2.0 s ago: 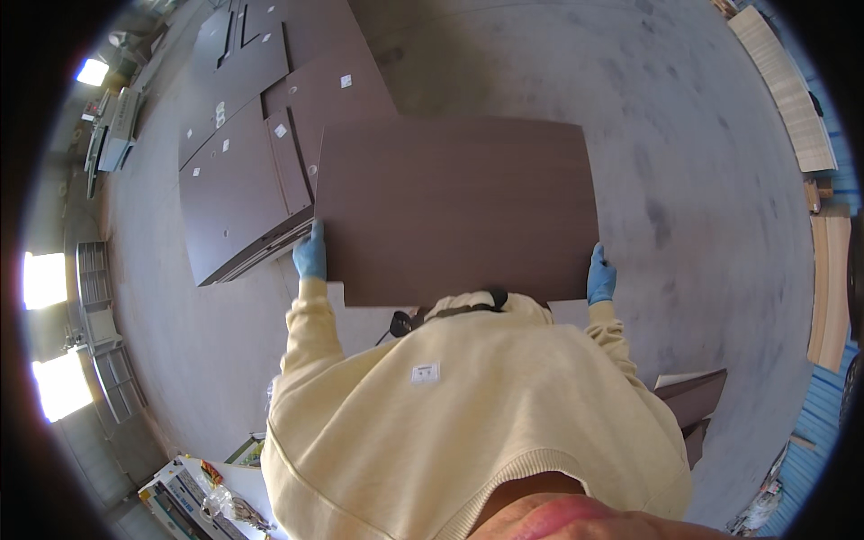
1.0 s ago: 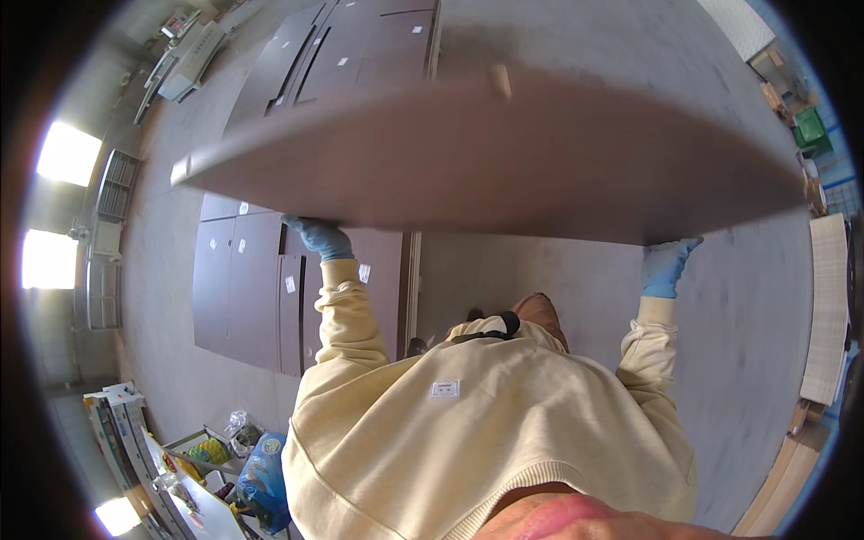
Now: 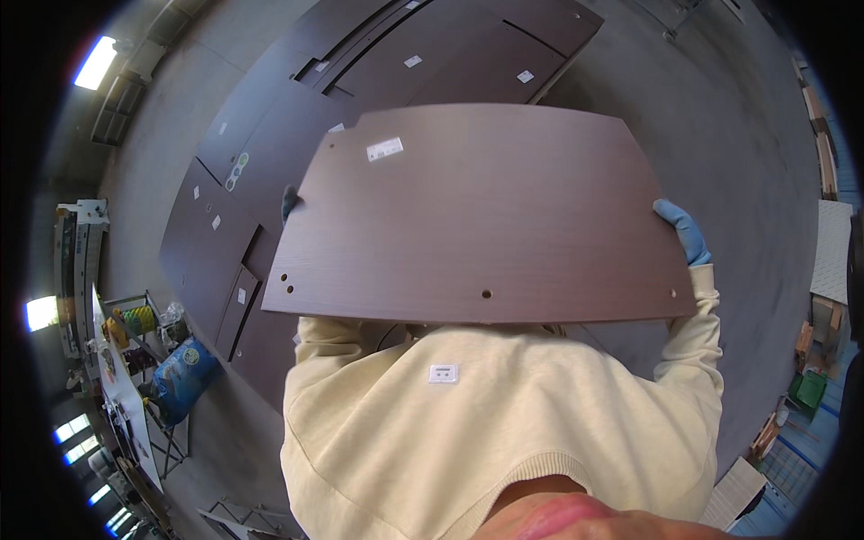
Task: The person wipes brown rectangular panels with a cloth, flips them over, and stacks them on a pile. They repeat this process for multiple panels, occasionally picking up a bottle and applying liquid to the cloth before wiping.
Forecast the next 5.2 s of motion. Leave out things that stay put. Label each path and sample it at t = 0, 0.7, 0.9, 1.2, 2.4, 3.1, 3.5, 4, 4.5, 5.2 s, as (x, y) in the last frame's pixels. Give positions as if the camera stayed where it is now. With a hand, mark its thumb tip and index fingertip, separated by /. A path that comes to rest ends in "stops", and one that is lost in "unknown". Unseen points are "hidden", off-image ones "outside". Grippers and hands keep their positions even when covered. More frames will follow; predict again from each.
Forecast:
brown notched panel with drilled holes: (486, 205) (505, 101) (500, 99) (475, 87) (403, 43) (405, 54) stops
left hand: (297, 199)/(305, 185) (389, 140)/(386, 154) (402, 145)/(400, 162) (387, 131)/(387, 143) (339, 82)/(330, 83) (393, 120)/(400, 124) (389, 121)/(396, 123) (389, 123)/(396, 125) (387, 124)/(396, 124) (386, 131)/(397, 130)
right hand: (657, 209)/(638, 204) (592, 65)/(597, 68) (570, 52)/(576, 57) (542, 43)/(551, 45) (455, 12)/(454, 1) (474, 36)/(480, 18) stops

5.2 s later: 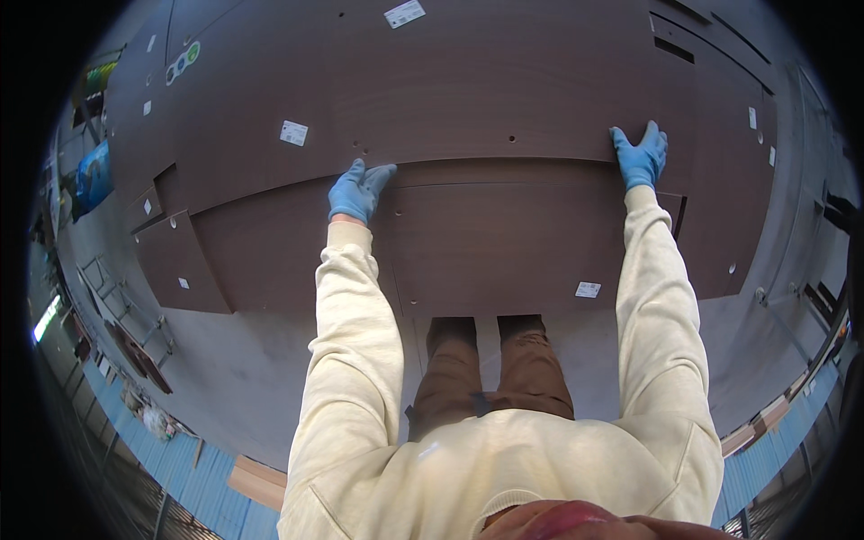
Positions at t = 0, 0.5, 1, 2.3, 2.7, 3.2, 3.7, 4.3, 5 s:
left hand: (357, 161)/(376, 164) (351, 154)/(370, 156) (342, 153)/(361, 157) (420, 355)/(423, 354) (380, 404)/(384, 402) (296, 427)/(298, 421) (274, 433)/(280, 428) (178, 384)/(183, 380) (182, 380)/(184, 378)
right hand: (613, 129)/(654, 121) (611, 126)/(649, 118) (458, 189)/(451, 144) (580, 306)/(582, 292) (482, 336)/(495, 323) (349, 358)/(358, 345) (260, 373)/(266, 364) (203, 354)/(210, 348) (133, 294)/(136, 288)

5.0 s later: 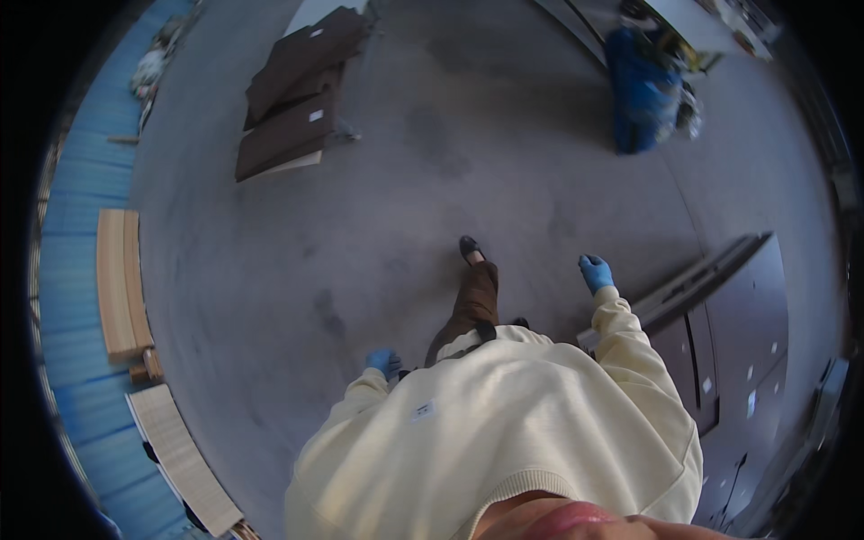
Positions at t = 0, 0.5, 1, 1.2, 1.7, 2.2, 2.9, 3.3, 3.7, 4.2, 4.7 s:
brown rectangular panel with white label: (305, 58) (305, 58) (305, 58) (305, 58) (312, 57) (308, 53) outside outside outside outside outside
left hand: (392, 350)/(395, 353) (360, 161)/(365, 165) (310, 148)/(311, 150) (287, 147)/(289, 154) (262, 120)/(263, 138) (252, 117)/(262, 135) (302, 29)/(306, 48) outside outside outside outside
right hand: (582, 266)/(582, 266) (524, 174)/(529, 185) (441, 55)/(452, 60) (403, 30)/(411, 34) (361, 23)/(376, 22) (361, 18)/(373, 24) outside outside (628, 4)/(621, 18) (676, 38)/(670, 53) (679, 14)/(682, 25)

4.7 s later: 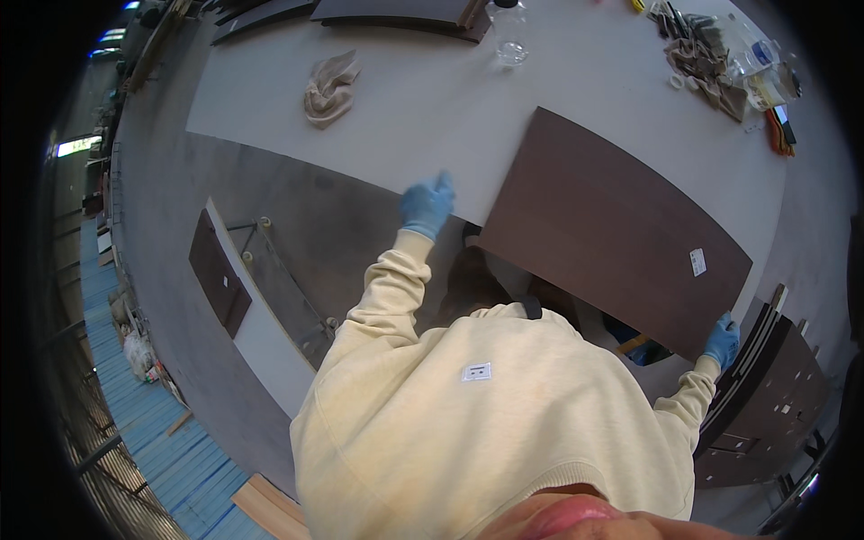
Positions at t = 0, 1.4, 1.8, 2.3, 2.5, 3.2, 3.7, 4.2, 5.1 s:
wrinkled beige cloth: (331, 89) (339, 125) (337, 67) (372, 74) (380, 48) (417, 101) (441, 96) (408, 153) (399, 148)
left hand: (439, 172)/(440, 191) (320, 112)/(305, 120) (311, 76)/(314, 67) (332, 59)/(340, 39) (342, 50)/(353, 28) (378, 137)/(394, 96) (380, 115)/(377, 106) (363, 122)/(378, 103) (379, 146)/(395, 157)
right hand: (726, 311)/(724, 323) (432, 187)/(432, 180) (351, 96)/(352, 40) (384, 42)/(383, 28) (393, 39)/(387, 14) (408, 89)/(396, 72) (414, 89)/(406, 60) (414, 149)/(405, 110) (387, 190)/(386, 156)

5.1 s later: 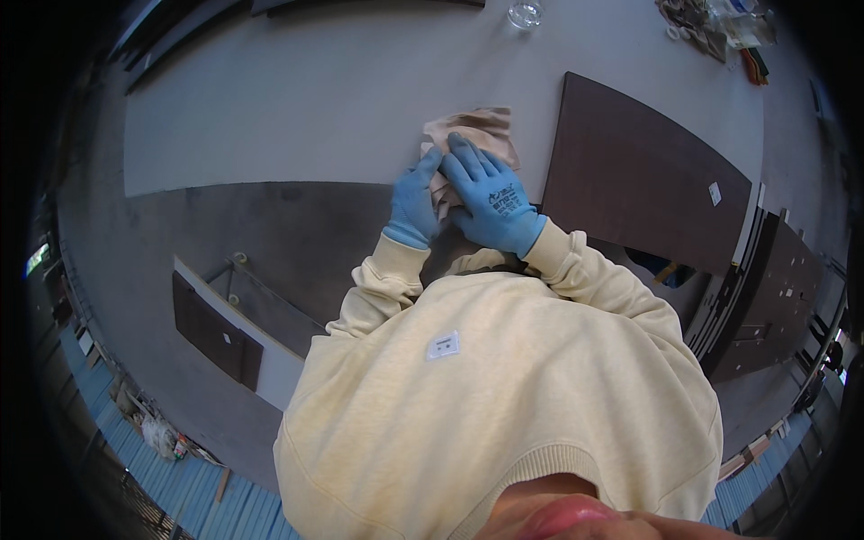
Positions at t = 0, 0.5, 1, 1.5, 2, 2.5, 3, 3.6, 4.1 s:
wrinkled beige cloth: (468, 146) (490, 158) (322, 100) (212, 159) (334, 107) (326, 109) (336, 87) (383, 111) (420, 50)
smooth beige cloth: hidden hidden hidden hidden (323, 75) (320, 112) stops
left hand: (431, 147)/(454, 157) (476, 118)/(483, 122) (284, 133)/(283, 129) (191, 157)/(193, 144) (299, 97)/(302, 85) (310, 125)/(305, 97) (282, 115)/(286, 106) (348, 124)/(356, 132) (350, 47)/(371, 42)
right hand: (456, 197)/(448, 158) (537, 108)/(524, 106) (516, 120)/(510, 113) (336, 121)/(339, 106) (385, 101)/(398, 72) (362, 118)/(355, 107) (403, 57)/(398, 57) (459, 125)/(461, 151) (510, 60)/(508, 62)

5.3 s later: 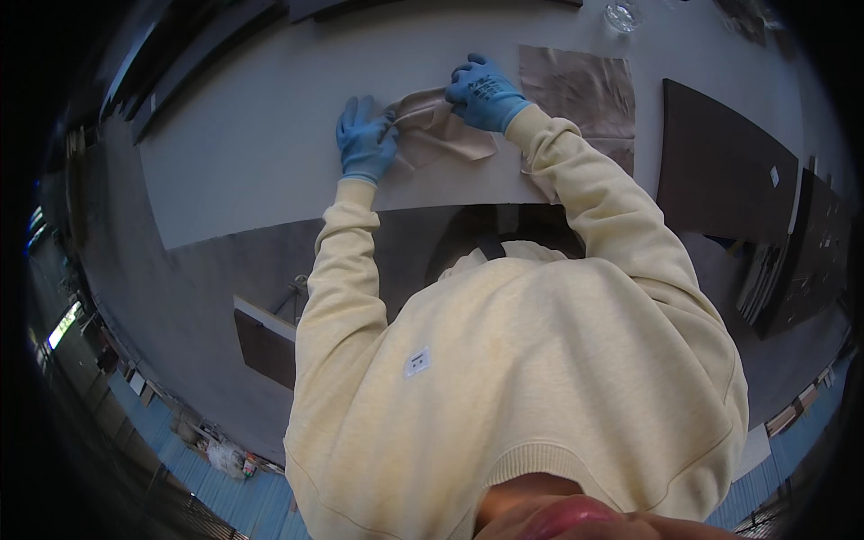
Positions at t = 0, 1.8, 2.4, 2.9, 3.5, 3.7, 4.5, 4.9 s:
wrinkled beige cloth: (581, 115) (581, 115) (581, 115) (581, 115) (581, 115) (577, 127) (563, 142) (397, 150)
smooth beige cloth: (435, 130) (292, 152) (283, 127) (385, 89) (421, 125) stops
left hand: (395, 131)/(392, 111) (284, 247)/(287, 235) (192, 183)/(192, 165) (311, 154)/(314, 138) (368, 194)/(361, 174) (469, 92)/(460, 67) (451, 198)/(455, 187) (335, 136)/(334, 134)
right hand: (460, 103)/(455, 102) (369, 190)/(362, 178) (350, 34)/(347, 27) (502, 129)/(500, 123) (584, 126)/(588, 104) (613, 70)/(617, 52) (629, 189)/(621, 174) (478, 109)/(480, 108)

